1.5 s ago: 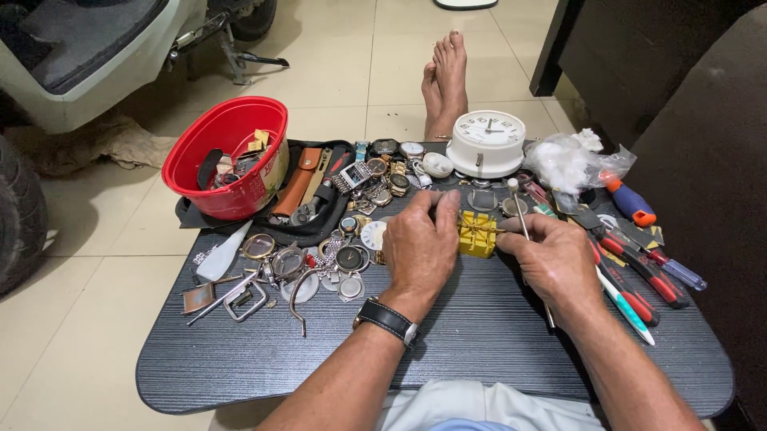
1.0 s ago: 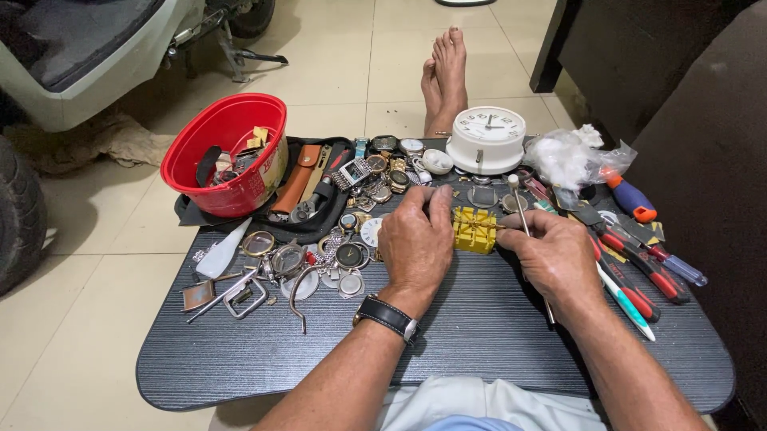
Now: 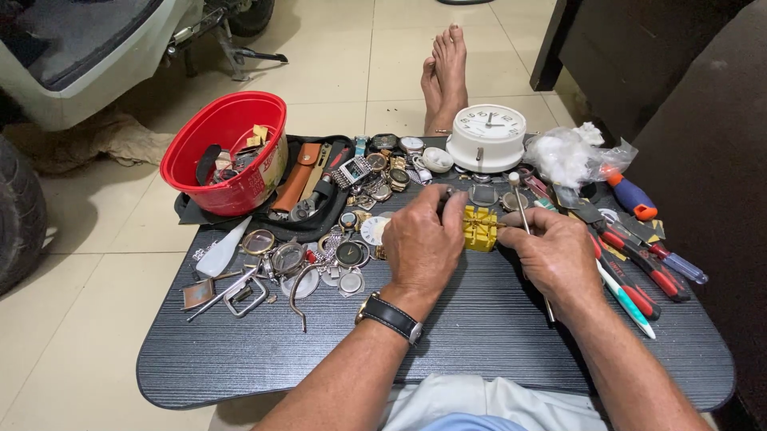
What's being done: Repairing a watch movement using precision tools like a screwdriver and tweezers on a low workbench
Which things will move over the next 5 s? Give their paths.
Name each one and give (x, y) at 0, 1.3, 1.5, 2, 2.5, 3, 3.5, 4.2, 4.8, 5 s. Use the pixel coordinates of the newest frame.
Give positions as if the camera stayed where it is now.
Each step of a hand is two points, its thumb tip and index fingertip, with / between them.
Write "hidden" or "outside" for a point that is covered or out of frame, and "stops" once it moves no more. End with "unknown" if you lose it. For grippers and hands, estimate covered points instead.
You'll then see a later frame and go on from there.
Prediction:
small watchmaker's hammer: (523, 215) (492, 201) (482, 204) (492, 198) (509, 189) (505, 208) stops
thin metal pin punch: (445, 198) hidden hidden hidden hidden (470, 200) (472, 198) (473, 195) stops
left hand: (454, 191)/(450, 197) (472, 207)/(469, 205) (470, 209)/(469, 205) (471, 211)/(465, 210) (473, 210)/(468, 206) (478, 208)/(471, 206) (475, 204)/(475, 217) (482, 201)/(471, 200) (484, 201)/(474, 199) (477, 204)/(479, 201)
right hand: (494, 234)/(502, 224) (491, 213)/(491, 218) (487, 221)/(481, 223) (497, 215)/(496, 219) (508, 203)/(502, 212) (484, 212)/(495, 211) (481, 212)/(492, 211) (487, 215)/(496, 214) (486, 211)/(493, 215) (481, 213)/(493, 216)

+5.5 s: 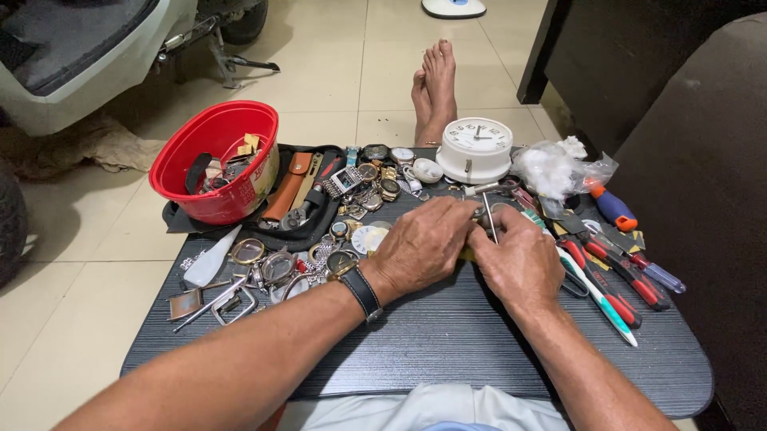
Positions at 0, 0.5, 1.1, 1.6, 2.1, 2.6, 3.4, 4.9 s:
small watchmaker's hammer: (490, 220) (490, 221) (491, 220) (492, 220) (492, 219) (493, 222) (492, 222) (493, 197)
yellow watch band holder block: (467, 253) (463, 250) (457, 238) (458, 236) (457, 236) (460, 238) (461, 238) (473, 239)
thin metal pin punch: (477, 212) (463, 209) (455, 187) (432, 198) (427, 197) (435, 198) (436, 199) (464, 206)
left hand: (472, 220)/(478, 212) (470, 217)/(460, 219) (448, 186)/(452, 181) (437, 200)/(439, 197) (432, 200)/(435, 198) (442, 202)/(442, 202) (441, 201)/(442, 201) (466, 215)/(468, 209)
right hand: (474, 228)/(480, 225) (471, 223)/(478, 225) (466, 222)/(479, 222) (474, 224)/(481, 220) (474, 223)/(482, 220) (474, 224)/(482, 221) (475, 223)/(481, 220) (498, 213)/(492, 205)

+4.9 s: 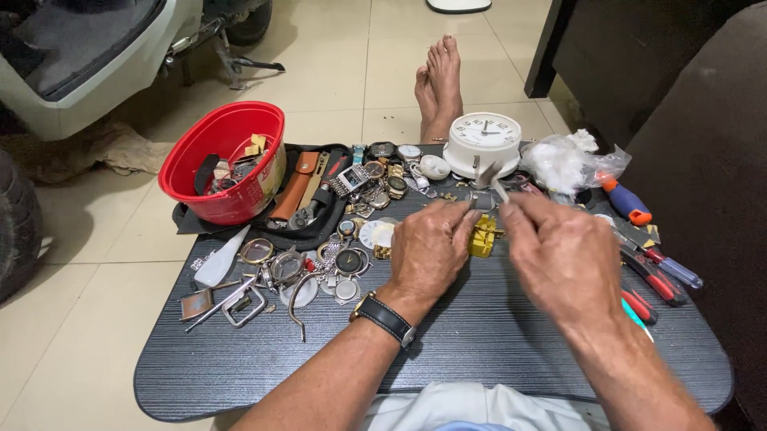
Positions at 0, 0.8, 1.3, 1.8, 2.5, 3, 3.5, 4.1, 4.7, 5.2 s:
small watchmaker's hammer: (502, 194) (502, 191) (515, 180) (517, 184) (507, 217) stops
thin metal pin punch: (472, 204) (473, 204) (472, 201) (472, 203) (448, 199) (447, 198) (451, 196) (446, 198) stops
thin metal watch band: (489, 231) (489, 231) (489, 231) (489, 231) (475, 229) stops
left hand: (475, 213)/(477, 207) (479, 217)/(476, 213) (477, 216)/(476, 212) (475, 217)/(477, 215) (449, 204)/(454, 201) (444, 202)/(453, 204) (450, 201)/(457, 202) (447, 200)/(450, 202) stops
right hand: (507, 211)/(501, 202) (509, 205)/(500, 204) (512, 199)/(507, 202) (518, 196)/(514, 191) (486, 223)/(494, 219) (487, 225)/(498, 226) stops

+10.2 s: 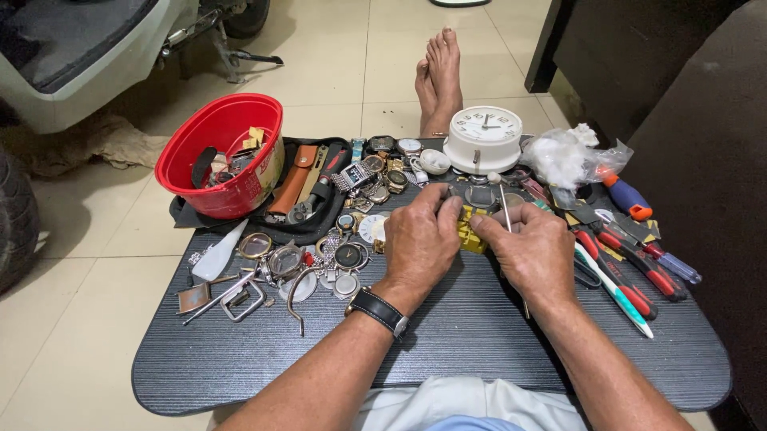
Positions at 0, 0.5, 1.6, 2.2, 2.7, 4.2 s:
thin metal pin punch: (449, 193) (444, 191) (440, 203) (437, 200) (441, 199) (462, 204)
thin metal watch band: (467, 221) (466, 221) (463, 227) (462, 226) (463, 226) (482, 230)
left hand: (450, 196)/(452, 192) (445, 196)/(447, 195) (426, 203)/(431, 199) (433, 198)/(437, 201) (440, 203)/(444, 203) (462, 211)/(464, 206)
right hand: (476, 218)/(493, 222) (478, 217)/(493, 221) (473, 225)/(488, 219) (474, 222)/(489, 218) (473, 225)/(488, 220) (506, 209)/(492, 218)

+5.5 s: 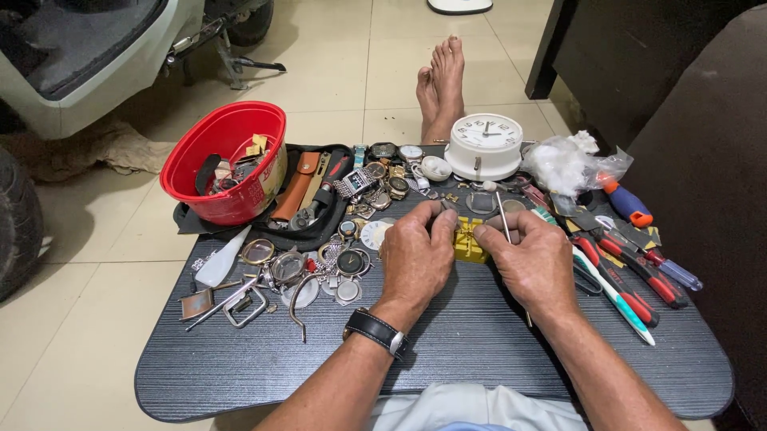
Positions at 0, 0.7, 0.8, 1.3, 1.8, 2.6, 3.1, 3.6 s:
small watchmaker's hammer: (503, 218) (503, 219) (504, 219) (501, 205) (515, 187) (518, 181) (490, 210) (507, 218)
thin metal pin punch: (446, 205) (449, 204) (450, 204) (463, 208) (471, 210) (469, 210) (465, 214) (455, 210)
thin metal watch band: (469, 233) (470, 234) (470, 234) (482, 235) (485, 237) (485, 237) (485, 237) (474, 235)
left hand: (443, 213)/(451, 216) (450, 213)/(453, 212) (447, 212)/(452, 212) (465, 212)/(468, 208) (467, 222)/(467, 221) (468, 219)/(470, 214) (465, 221)/(469, 216) (455, 216)/(457, 211)
right hand: (477, 229)/(488, 224) (479, 229)/(489, 224) (478, 230)/(488, 225) (506, 215)/(490, 226) (520, 205)/(517, 204) (519, 201)/(508, 197) (494, 226)/(491, 237) (484, 225)/(494, 221)

